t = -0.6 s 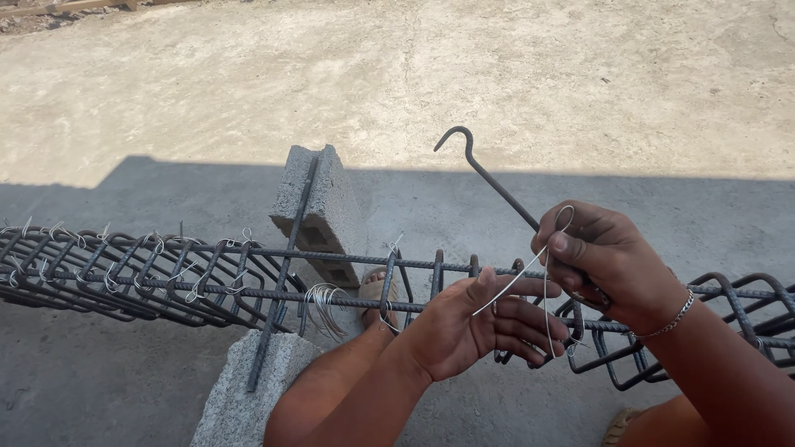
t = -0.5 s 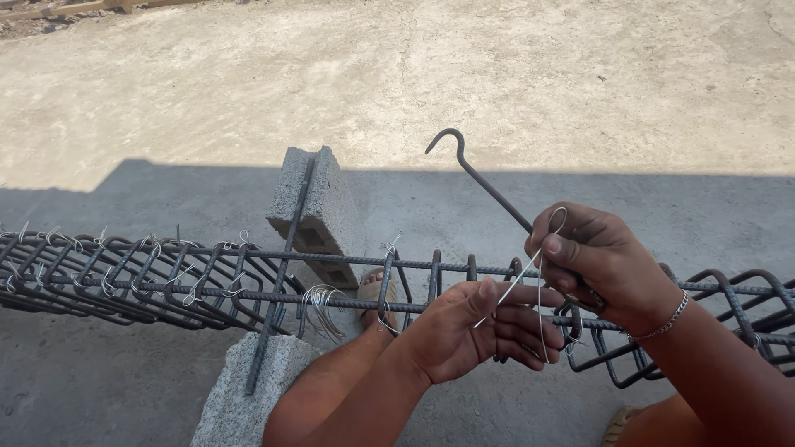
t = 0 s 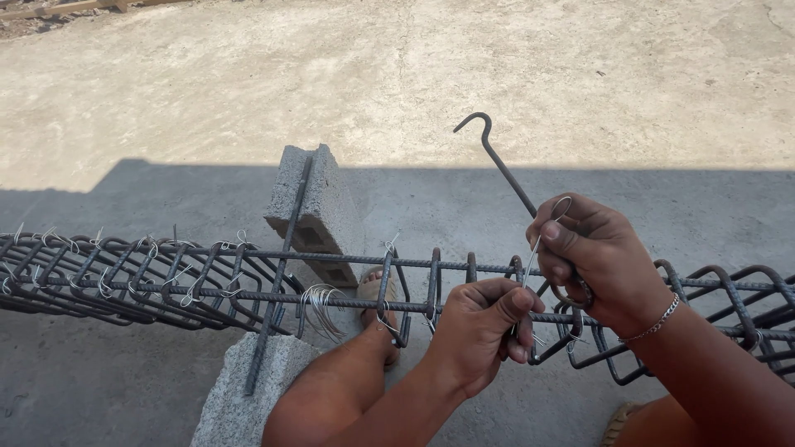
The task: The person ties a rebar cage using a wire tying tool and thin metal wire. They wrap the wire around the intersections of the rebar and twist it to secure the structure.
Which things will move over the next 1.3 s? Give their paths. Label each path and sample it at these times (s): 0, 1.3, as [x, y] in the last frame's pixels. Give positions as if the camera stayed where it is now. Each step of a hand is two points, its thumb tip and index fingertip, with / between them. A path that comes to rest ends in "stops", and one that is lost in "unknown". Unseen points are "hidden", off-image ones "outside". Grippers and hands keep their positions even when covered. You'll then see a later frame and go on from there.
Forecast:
hooked metal wire tying tool: [520, 194] [531, 172]
thin looped silver tie wire: [533, 257] [534, 274]
left hand: [528, 290]/[536, 308] [530, 304]/[552, 305]

